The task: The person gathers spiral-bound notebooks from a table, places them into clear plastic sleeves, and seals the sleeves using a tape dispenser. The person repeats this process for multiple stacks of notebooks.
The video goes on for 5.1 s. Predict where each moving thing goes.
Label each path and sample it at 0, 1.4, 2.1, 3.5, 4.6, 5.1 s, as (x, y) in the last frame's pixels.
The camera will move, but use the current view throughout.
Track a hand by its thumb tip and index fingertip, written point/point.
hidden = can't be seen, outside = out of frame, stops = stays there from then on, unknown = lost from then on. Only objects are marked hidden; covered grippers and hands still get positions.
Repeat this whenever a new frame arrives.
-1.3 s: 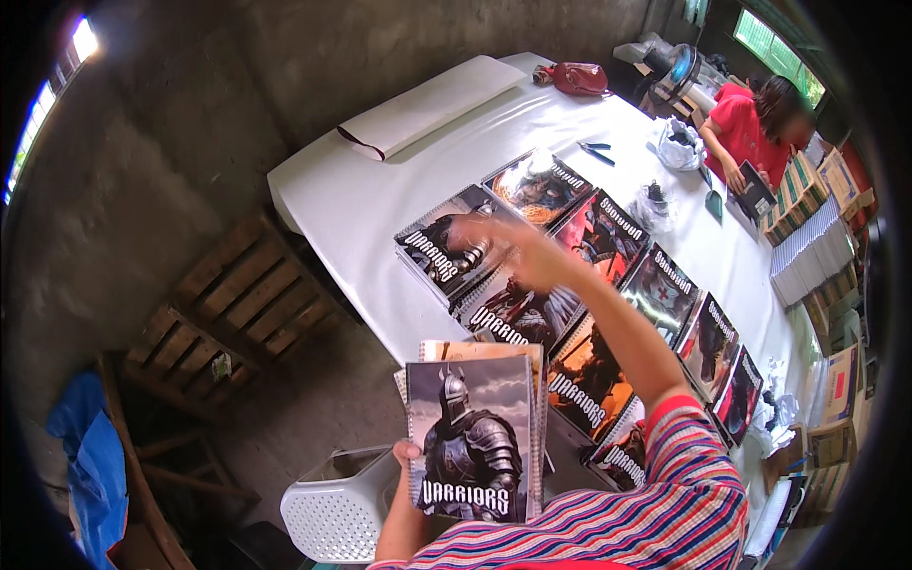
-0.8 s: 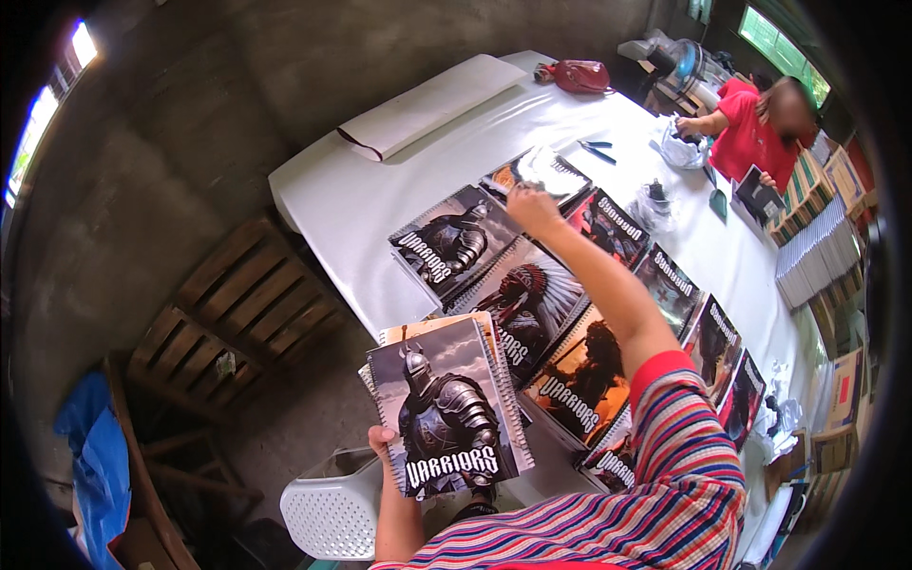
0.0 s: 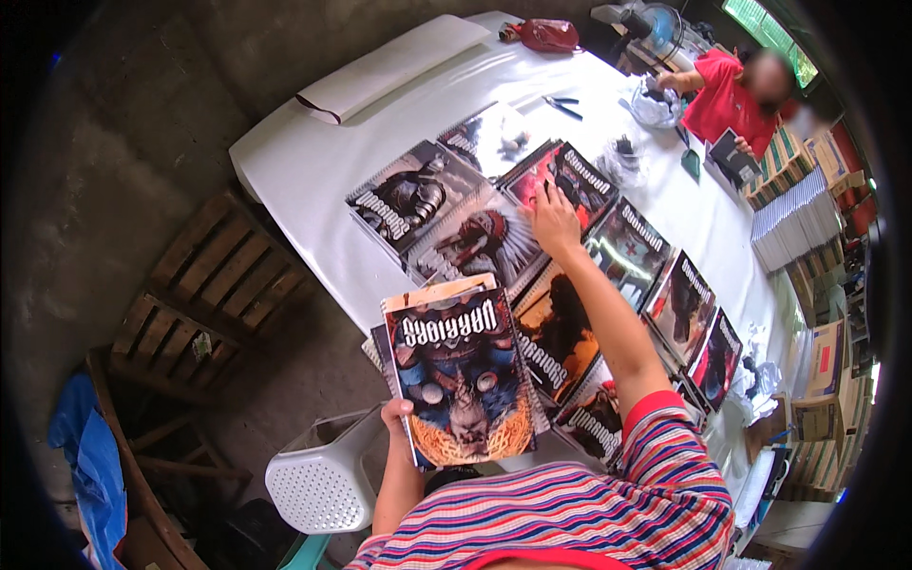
stack of spiral notebooks: (459, 373) (503, 395) (535, 427) (641, 477) (688, 520) (677, 537)
red samurai cover notebook: (561, 185) (500, 392) hidden hidden hidden hidden
gray crusader cover notebook: (627, 249) (626, 258) (542, 438) hidden hidden hidden
brown warrior cover notebook: (681, 306) (681, 306) (666, 291) hidden hidden hidden
magenta ninja cover notebook: (717, 358) (717, 358) (717, 358) (598, 424) hidden hidden
left hand: (402, 399)/(432, 355) (431, 393)/(468, 350) (470, 424)/(504, 375) (596, 485)/(632, 463) (676, 543)/(684, 499) (666, 538)/(679, 503)
right hand: (522, 207)/(541, 182) (655, 242)/(650, 240) (671, 328)/(677, 318) (660, 560)/(672, 547) (672, 539)/(694, 512) (687, 532)/(700, 511)

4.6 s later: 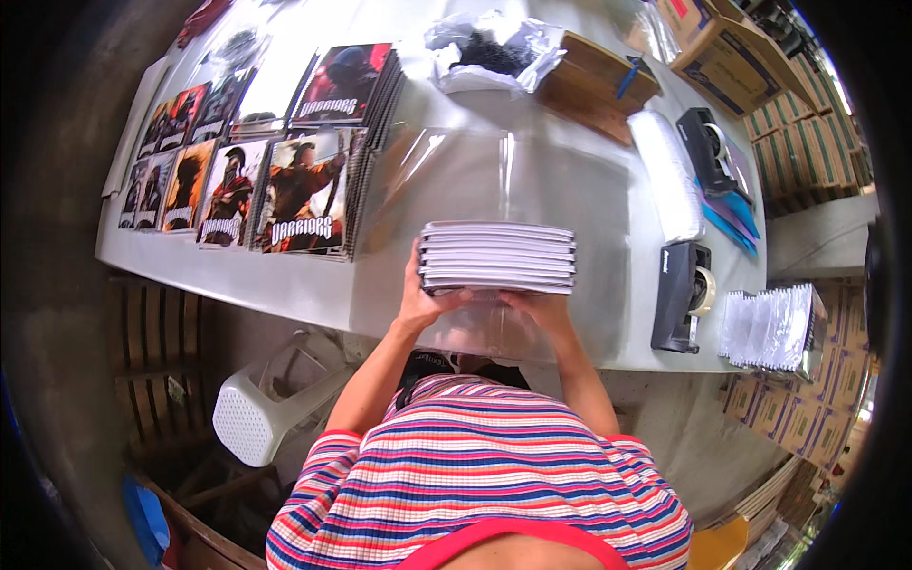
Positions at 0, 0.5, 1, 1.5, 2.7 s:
stack of spiral notebooks: (497, 258) (505, 292) (508, 238) (505, 237) (500, 224)
left hand: (471, 298)/(438, 230) (472, 298)/(443, 241) (490, 253)/(450, 226) (452, 247)/(412, 200) (516, 263)/(495, 168)
right hand: (504, 297)/(529, 245) (526, 278)/(537, 239) (511, 267)/(520, 242) (514, 253)/(519, 255) (502, 233)/(519, 244)

